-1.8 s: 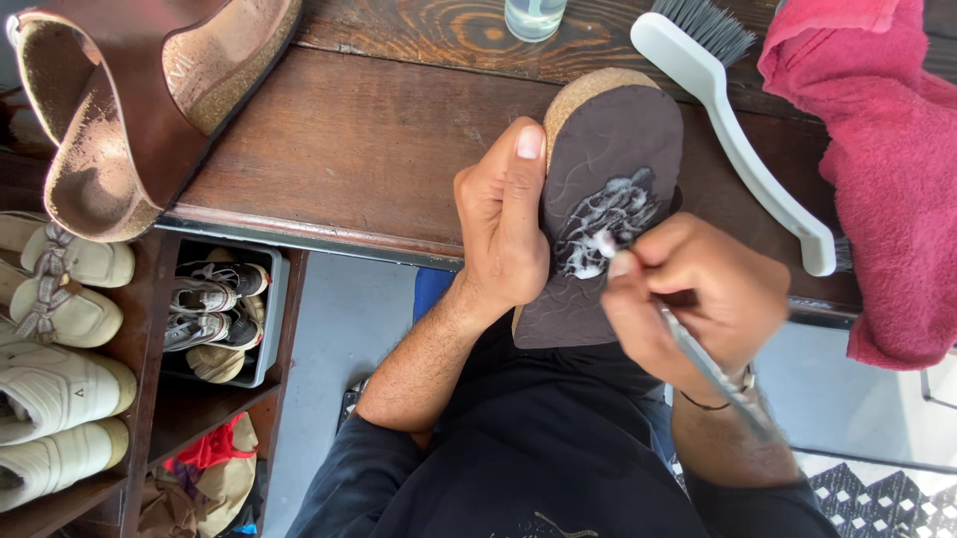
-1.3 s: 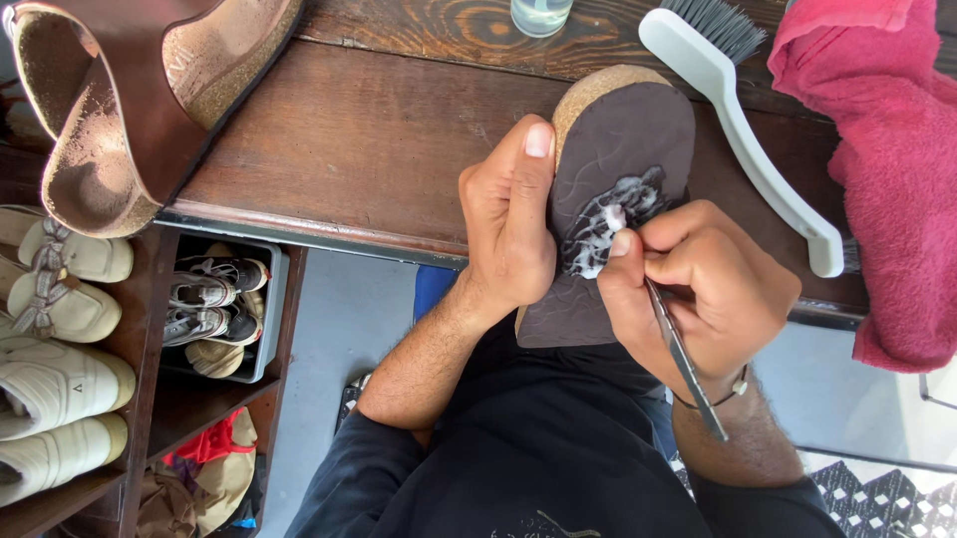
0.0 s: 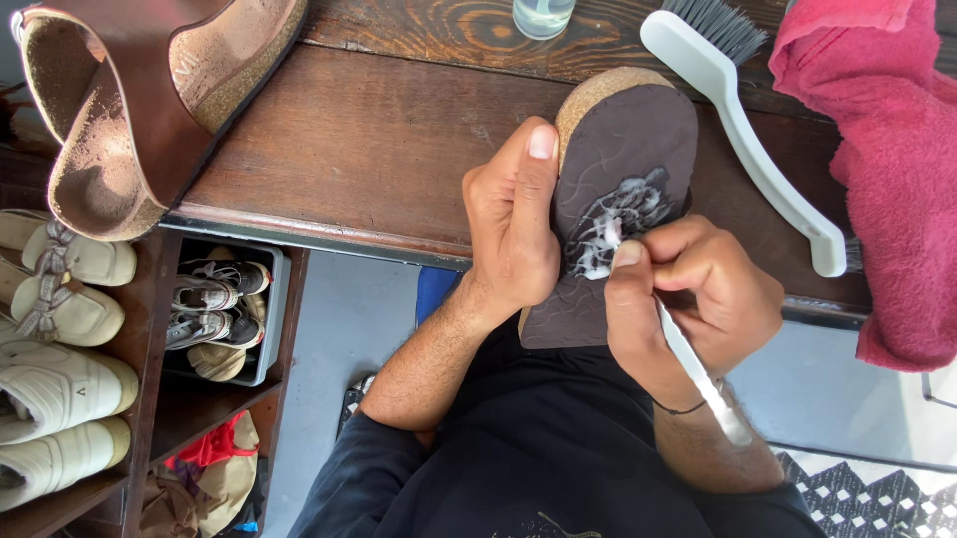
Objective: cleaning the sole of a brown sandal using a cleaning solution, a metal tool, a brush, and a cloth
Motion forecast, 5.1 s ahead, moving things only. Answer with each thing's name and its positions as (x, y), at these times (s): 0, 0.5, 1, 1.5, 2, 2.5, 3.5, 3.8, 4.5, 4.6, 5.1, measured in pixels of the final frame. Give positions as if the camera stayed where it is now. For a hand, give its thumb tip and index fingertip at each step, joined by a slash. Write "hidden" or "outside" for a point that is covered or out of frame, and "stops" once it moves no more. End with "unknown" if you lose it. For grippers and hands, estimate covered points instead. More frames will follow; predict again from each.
brown sandal with dark sole: (616, 206) (617, 209) (617, 212) (608, 214) (595, 208) (596, 211) (608, 208) (606, 208) (594, 206) stops
metal tweezers with cotton tip: (679, 341) (699, 333) (691, 342) (780, 291) (774, 266) (777, 254) (795, 256) (725, 297) (693, 312) (709, 318) (726, 318)
right hand: (624, 245)/(657, 294) (635, 237)/(672, 286) (630, 244)/(667, 297) (632, 196)/(711, 244) (620, 177)/(701, 234) (626, 172)/(714, 237) (637, 170)/(734, 240) (621, 228)/(713, 251) (615, 199)/(680, 263) (623, 201)/(687, 266) (623, 201)/(691, 267)

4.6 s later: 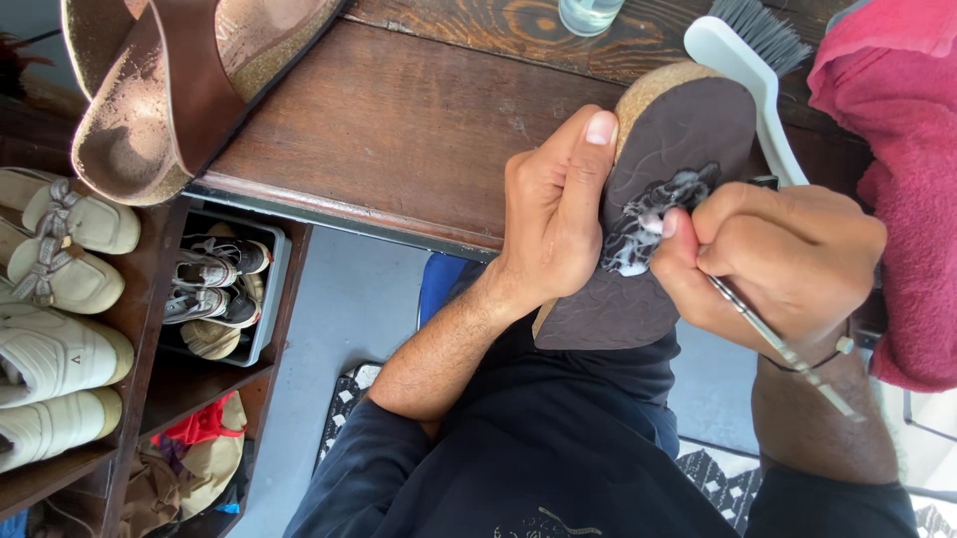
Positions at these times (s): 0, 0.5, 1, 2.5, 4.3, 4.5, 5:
brown sandal with dark sole: (650, 202) (653, 203) (651, 204) (649, 224) (627, 230) (596, 291) (592, 235)
metal tweezers with cotton tip: (752, 320) (770, 321) (784, 310) hidden (823, 269) stops
pink-red towel: (909, 157) (909, 157) (909, 157) (909, 157) outside (636, 122) (642, 183)
left hand: (597, 126)/(580, 187) (597, 123)/(579, 185) (597, 126)/(579, 188) (590, 116)/(571, 181) (569, 60)/(624, 83) (578, 50)/(638, 72) (552, 65)/(591, 82)
right hand: (666, 200)/(728, 268) (667, 200)/(732, 270) (669, 205)/(731, 268) (722, 152)/(738, 144) outside (652, 221)/(680, 153) (629, 270)/(586, 244)

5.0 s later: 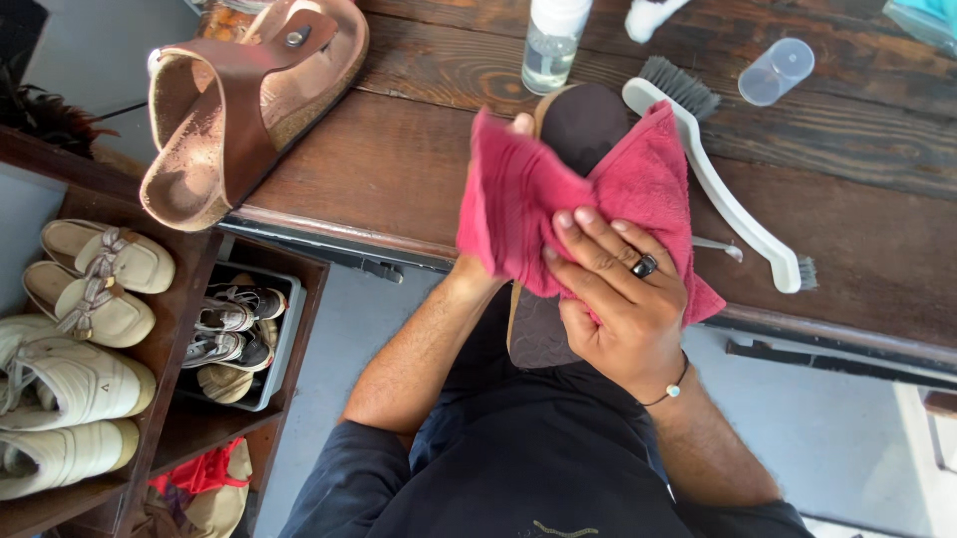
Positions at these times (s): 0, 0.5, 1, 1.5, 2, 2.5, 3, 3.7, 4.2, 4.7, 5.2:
brown sandal with dark sole: (556, 247) (551, 249) (559, 257) (572, 229) (561, 236) (572, 234) (573, 233) (582, 221) (581, 218) (566, 227) (571, 224)
pink-red towel: (591, 202) (669, 162) (638, 186) (647, 192) (614, 169) (634, 162) (666, 155) (894, 150) stops
white brush with gray bristles: (706, 172) (706, 172) (706, 172) (706, 172) (706, 172) (706, 172) (706, 172) (712, 168) (682, 292) (728, 170) (789, 73)
left hand: (514, 116)/(545, 128) (521, 124)/(550, 146) (526, 126)/(560, 154) (525, 126)/(557, 156) (518, 131)/(547, 167) (518, 128)/(529, 179) (518, 132)/(525, 185) (526, 128)/(529, 184) (529, 122)/(539, 177) (522, 129)/(513, 191) (519, 128)/(517, 192)
right hand: (582, 268)/(545, 248) (615, 222)/(606, 200) (561, 233)/(564, 232) (562, 258)/(570, 260) (568, 218)/(582, 225) (575, 229)/(589, 243) (613, 209)/(625, 226) (711, 178)/(729, 164) (660, 274)/(665, 256) (689, 203)/(724, 182) (683, 136)/(737, 142)

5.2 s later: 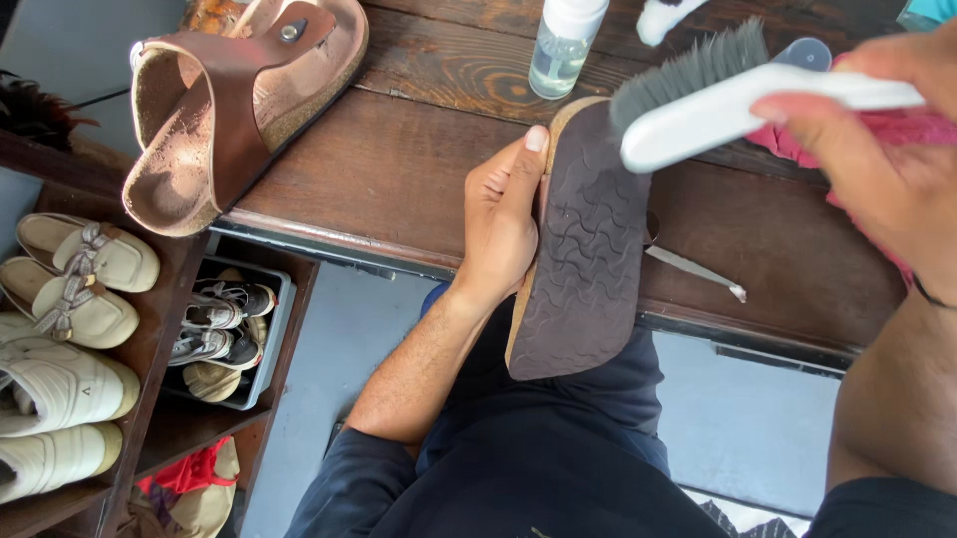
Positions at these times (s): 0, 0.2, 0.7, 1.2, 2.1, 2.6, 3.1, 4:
brown sandal with dark sole: (586, 239) (583, 233) (587, 239) (596, 239) (591, 235) (602, 234) (622, 211) (646, 191)
metal tweezers with cotton tip: (691, 267) (691, 267) (691, 267) (691, 265) (691, 261) (833, 243) (701, 336) (713, 274)
white brush with gray bristles: (822, 90) (687, 227) (809, 155) (744, 224) (720, 135) stops
left hand: (535, 136)/(529, 202) (535, 139)/(524, 200) (535, 136)/(527, 196) (539, 142)/(536, 200) (533, 138)/(530, 198) (548, 143)/(538, 209) (501, 179)/(552, 179) (559, 225)/(512, 134)
right hand: (705, 150)/(760, 158) (637, 222)/(691, 207) (714, 181)/(760, 174) (687, 231)/(721, 221) (721, 276)/(730, 276) (833, 250)/(808, 251) (669, 304)/(679, 289) (633, 251)/(645, 246)

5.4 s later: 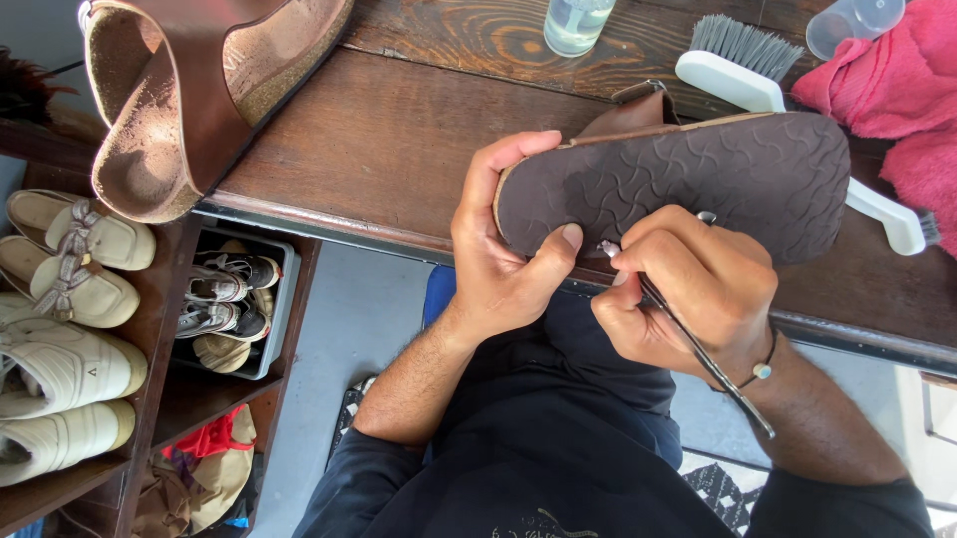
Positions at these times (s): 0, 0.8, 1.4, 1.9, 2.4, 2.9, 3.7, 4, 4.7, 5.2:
metal tweezers with cotton tip: (688, 338) (709, 340) (730, 359) (703, 396) (713, 371) (695, 376) (751, 367) (739, 322) (721, 332) (787, 294)
left hand: (567, 229)/(548, 145) (564, 228)/(548, 145) (576, 239)/(549, 154) (579, 251)/(544, 170) (580, 253)/(544, 170) (578, 252)/(545, 170) (573, 247)/(545, 167) (549, 233)/(548, 162) (545, 231)/(546, 167) (538, 229)/(548, 163)
right hand: (642, 267)/(634, 271) (642, 268)/(637, 277) (654, 282)/(648, 286) (644, 299)/(635, 306) (641, 297)/(633, 305) (645, 290)/(635, 300) (655, 294)/(649, 306) (627, 275)/(629, 273) (616, 273)/(628, 277) (645, 266)/(650, 281)

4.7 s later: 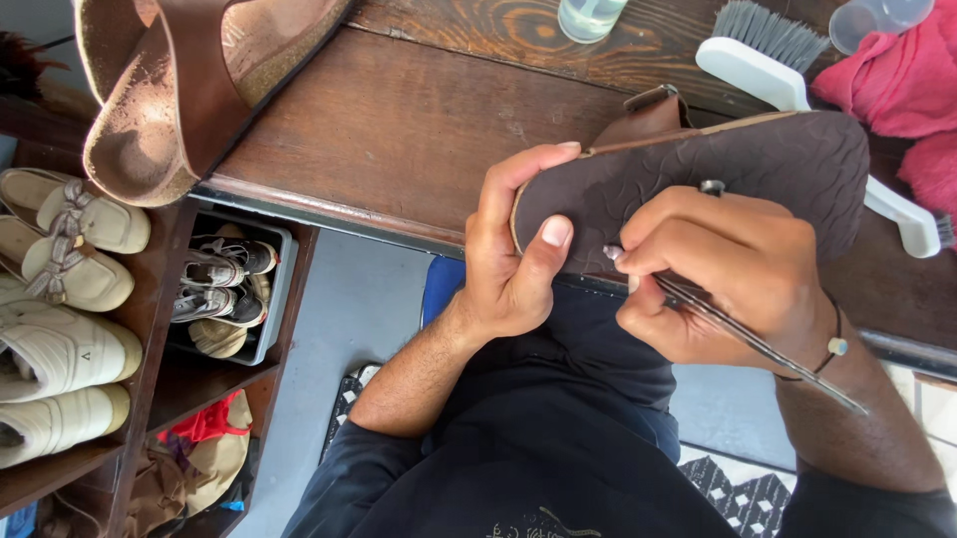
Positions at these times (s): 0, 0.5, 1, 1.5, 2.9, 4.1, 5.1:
brown sandal with dark sole: (692, 182) (694, 183) (706, 192) (660, 189) (680, 192) (690, 206) (688, 204)
metal tweezers with cotton tip: (739, 330) (811, 293) (860, 299) (773, 238) (703, 297) (671, 336) (738, 336)
left hand: (557, 221)/(559, 153) (550, 218)/(562, 149) (501, 149)/(615, 87) (488, 176)/(603, 98) (497, 198)/(560, 144) stops
right hand: (631, 266)/(642, 271) (661, 260)/(665, 275) (664, 239)/(744, 226) (611, 189)/(699, 203) (606, 224)/(659, 262) (619, 253)/(672, 304) (634, 268)/(700, 310)

